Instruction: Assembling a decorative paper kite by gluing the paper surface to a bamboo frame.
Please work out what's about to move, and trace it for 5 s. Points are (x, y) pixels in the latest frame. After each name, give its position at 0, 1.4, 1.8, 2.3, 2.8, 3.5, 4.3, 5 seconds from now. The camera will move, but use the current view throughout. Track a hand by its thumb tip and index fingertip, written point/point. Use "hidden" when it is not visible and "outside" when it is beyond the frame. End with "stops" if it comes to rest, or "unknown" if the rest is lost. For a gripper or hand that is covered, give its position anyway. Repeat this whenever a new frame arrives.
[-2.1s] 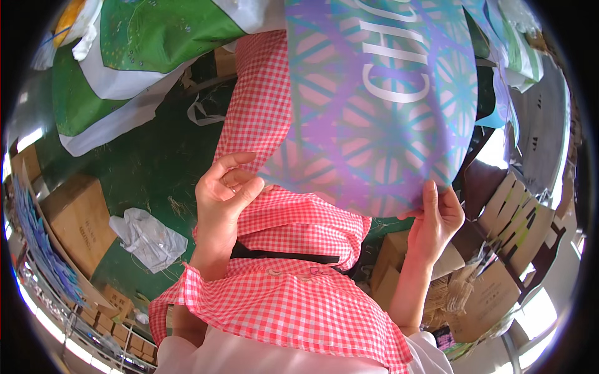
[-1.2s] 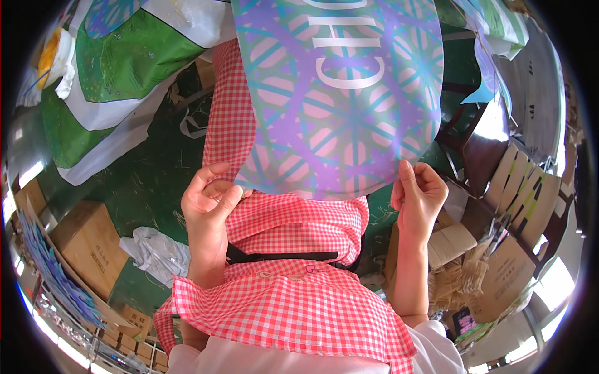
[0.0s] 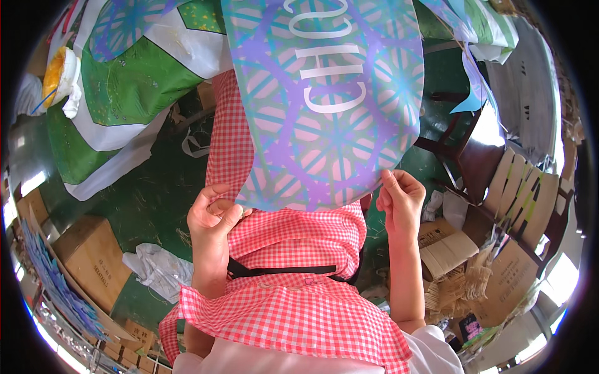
purple and teal patterned kite: (323, 84) (333, 89) (331, 92) (330, 93) (324, 91) (321, 54) (341, 56) (342, 47)
left hand: (240, 205)/(229, 186) (249, 199)/(249, 191) (251, 203)/(249, 195) (238, 197)/(240, 185) (259, 156)/(258, 164) (255, 158)/(248, 171) outside outside/(417, 1)
right hand: (386, 170)/(383, 179) (396, 172)/(394, 185) (396, 172)/(394, 185) (397, 172)/(394, 183) (392, 175)/(390, 186) (442, 109)/(422, 110) (412, 145)/(408, 143) (409, 147)/(409, 144)

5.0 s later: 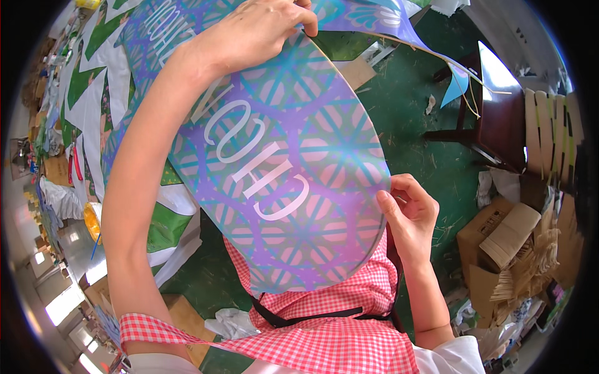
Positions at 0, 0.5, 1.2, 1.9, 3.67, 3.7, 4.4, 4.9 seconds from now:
right hand: (378, 192)/(382, 184) (384, 196)/(387, 188) (389, 195)/(389, 193) (388, 194)/(385, 195) (383, 153)/(376, 158) (383, 153)/(376, 158) (374, 134)/(374, 135) (373, 130)/(367, 141)

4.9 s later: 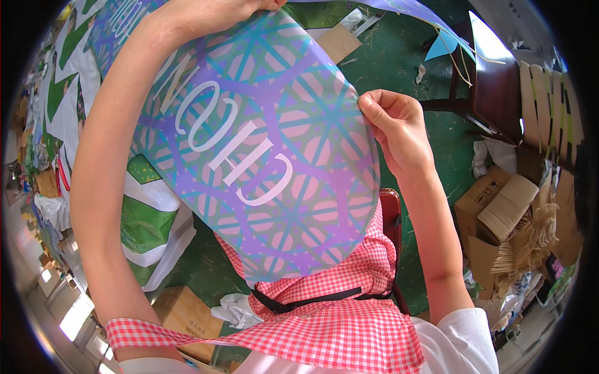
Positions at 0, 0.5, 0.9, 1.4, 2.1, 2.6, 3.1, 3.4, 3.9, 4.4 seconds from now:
right hand: (361, 95)/(354, 107) (346, 76)/(348, 78) (346, 76)/(349, 80) (347, 75)/(347, 78) (331, 61)/(335, 64) (333, 59)/(336, 66) (332, 56)/(332, 65) (332, 58)/(332, 67) (331, 55)/(328, 64) (335, 56)/(326, 65)

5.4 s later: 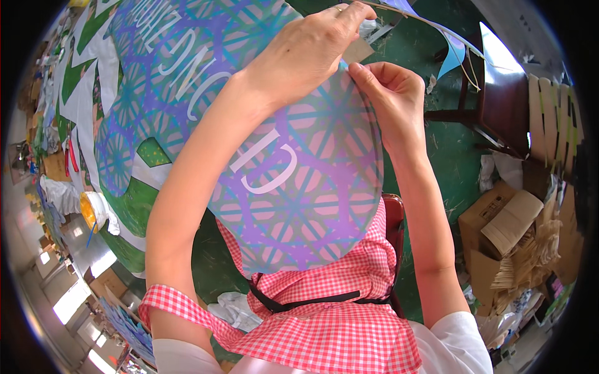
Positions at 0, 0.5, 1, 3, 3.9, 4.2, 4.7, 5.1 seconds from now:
purple and teal patterned kite: (271, 133) (276, 131) (277, 140) (264, 141) (272, 144) (270, 146) (270, 146) (287, 127)
left hand: (352, 38)/(370, 9) (345, 44)/(367, 13) (388, 49)/(392, 38) (184, 261)/(152, 219) (120, 264)/(112, 241) (123, 260)/(116, 235) (136, 256)/(128, 234) (219, 225)/(218, 214)
right hand: (351, 65)/(351, 80) (357, 65)/(349, 81) (412, 82)/(363, 90) (374, 176)/(372, 173) (386, 175)/(382, 177) (397, 169)/(385, 173) (384, 164)/(379, 175) (397, 161)/(388, 171)

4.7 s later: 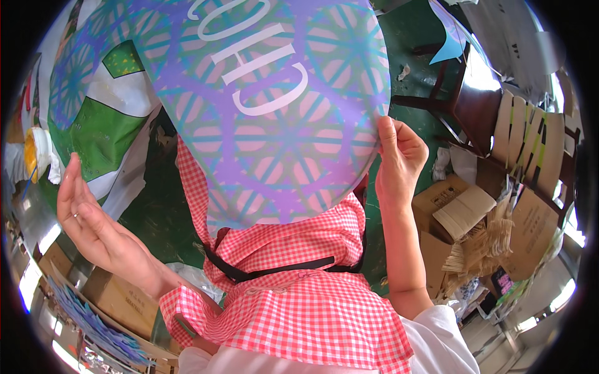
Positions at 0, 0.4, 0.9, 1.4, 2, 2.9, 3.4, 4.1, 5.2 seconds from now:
purple and teal patterned kite: (260, 80) (277, 67) (260, 56) (274, 52) (280, 72) (279, 78) (282, 78) (274, 79) (275, 79)
left hand: (76, 204)/(69, 173) (186, 167)/(184, 155) (198, 118)/(206, 128) (99, 10)/(139, 10) (173, 115)/(204, 126) (299, 235)/(296, 225) (375, 250)/(370, 236) (227, 218)/(236, 206) (229, 223)/(239, 215)
right hand: (383, 118)/(373, 130) (396, 119)/(384, 127) (396, 114)/(384, 131) (392, 116)/(382, 131) (391, 114)/(379, 121) (391, 111)/(378, 119) (391, 114)/(378, 122) (396, 112)/(383, 111) (393, 110)/(379, 110)

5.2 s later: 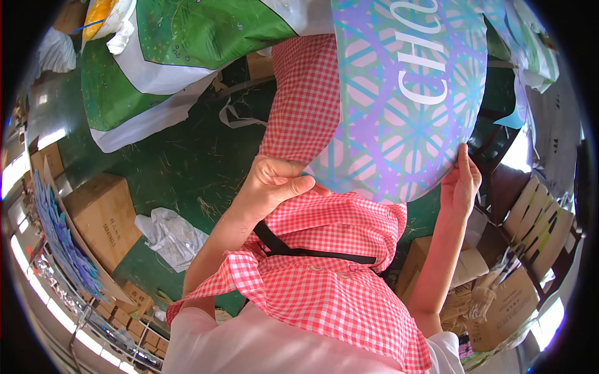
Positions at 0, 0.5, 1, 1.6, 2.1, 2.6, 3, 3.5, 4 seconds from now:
purple and teal patterned kite: (410, 79) (410, 78) (408, 79) (407, 79) (407, 79) (406, 80) (403, 76) outside outside
left hand: (312, 183)/(323, 179) (312, 183)/(321, 184) (302, 180)/(307, 166) (341, 156)/(324, 167) (345, 145)/(316, 165) (342, 146)/(319, 163) (339, 178)/(304, 180) (164, 85)/(158, 67) (129, 47)/(122, 49)
right hand: (465, 148)/(454, 144) (463, 146)/(452, 142) (466, 144)/(453, 141) (465, 145)/(452, 141) (465, 148)/(453, 144) (465, 147)/(453, 144) (465, 147)/(453, 142) (495, 175)/(494, 156) (347, 50)/(324, 25)

